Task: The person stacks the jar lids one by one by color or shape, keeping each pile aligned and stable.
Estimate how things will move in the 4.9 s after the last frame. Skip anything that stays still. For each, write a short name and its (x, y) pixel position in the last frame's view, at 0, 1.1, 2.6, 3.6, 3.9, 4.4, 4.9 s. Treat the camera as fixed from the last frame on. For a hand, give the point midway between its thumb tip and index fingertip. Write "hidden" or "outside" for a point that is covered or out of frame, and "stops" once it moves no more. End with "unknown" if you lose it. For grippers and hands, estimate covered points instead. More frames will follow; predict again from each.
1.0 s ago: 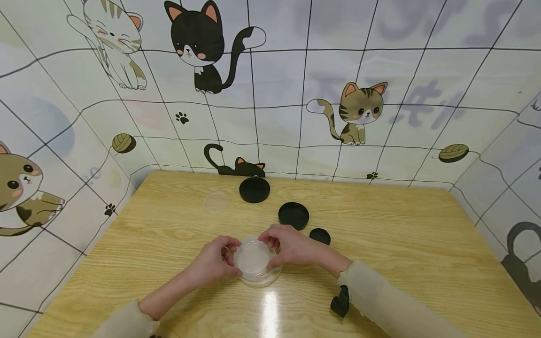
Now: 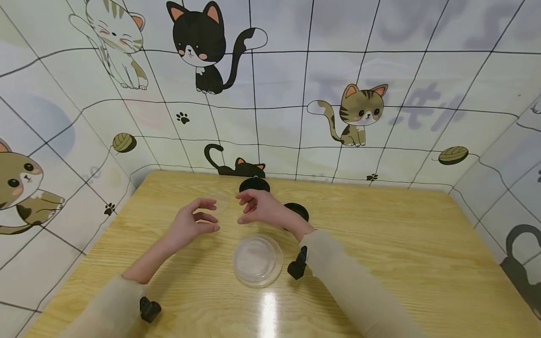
small translucent lid: (219, 202) (219, 202) (216, 219) (242, 224) (246, 232) (250, 251) (251, 256)
left hand: (220, 215) (201, 203) (211, 221) (236, 226) (240, 234) (243, 251) (245, 257)
right hand: (240, 210) (227, 207) (228, 218) (256, 222) (261, 230) (264, 248) (264, 253)

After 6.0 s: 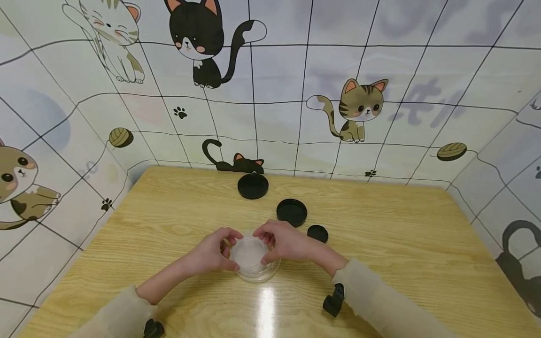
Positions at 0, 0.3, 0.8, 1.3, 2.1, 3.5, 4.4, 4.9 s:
large black lid: (253, 186) (253, 186) (253, 186) (253, 186) (253, 185) (254, 194) (256, 193) (268, 206)
left hand: (243, 254) (243, 252) (245, 221) (245, 191) (245, 183) (247, 195) (249, 194) (257, 206)
right hand: (260, 251) (262, 249) (276, 218) (275, 190) (271, 183) (268, 194) (272, 192) (284, 206)

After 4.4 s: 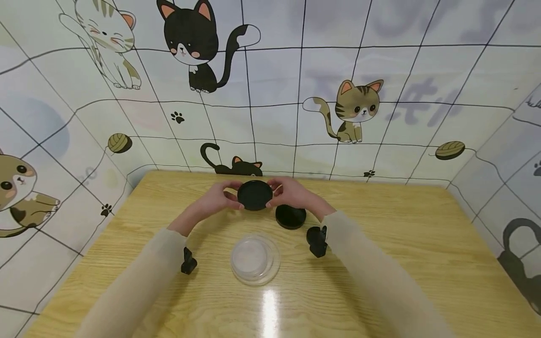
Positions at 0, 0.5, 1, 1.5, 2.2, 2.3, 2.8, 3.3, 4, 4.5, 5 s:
large black lid: (254, 195) (266, 208) (276, 221) (293, 238) (309, 262) (309, 265) (317, 272) (326, 271) (329, 267) stops
left hand: (247, 196) (255, 208) (264, 222) (279, 240) (296, 264) (298, 266) (305, 274) (314, 272) (319, 269) (320, 269) (313, 255)
right hand: (270, 194) (282, 208) (293, 222) (312, 239) (328, 262) (329, 264) (335, 271) (344, 271) (347, 268) (348, 268) (348, 251)

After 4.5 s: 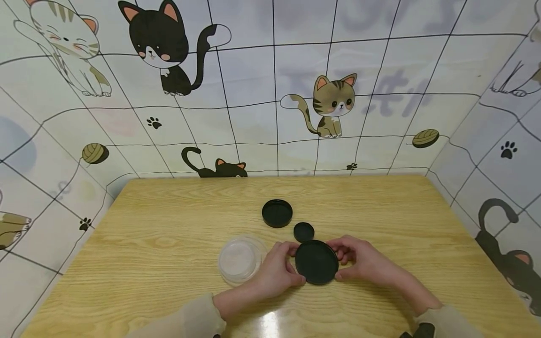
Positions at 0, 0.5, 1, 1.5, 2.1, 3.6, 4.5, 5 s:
medium black lid: (277, 213) (277, 213) (277, 213) (277, 213) (274, 214) (274, 211) (299, 234) (312, 255)
left hand: (306, 265) (299, 252) (275, 209) (266, 206) (269, 211) (270, 209) (291, 232) (303, 251)
right hand: (334, 261) (333, 245) (306, 200) (291, 204) (290, 207) (290, 208) (315, 229) (328, 248)

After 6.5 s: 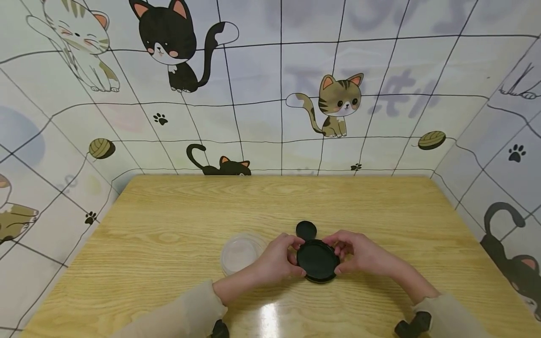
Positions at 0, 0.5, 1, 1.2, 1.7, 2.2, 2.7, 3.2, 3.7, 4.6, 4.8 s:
small black lid: (306, 230) (306, 230) (306, 230) (306, 230) (306, 230) (307, 231) (304, 228) (304, 228) (304, 228) (313, 247) (313, 256)
left hand: (308, 260) (308, 261) (306, 255) (305, 239) (304, 218) (304, 224) (301, 227) (303, 229) (303, 228) (310, 248) (311, 257)
right hand: (332, 257) (331, 259) (330, 255) (330, 245) (323, 229) (319, 227) (314, 226) (315, 228) (314, 226) (324, 246) (324, 255)

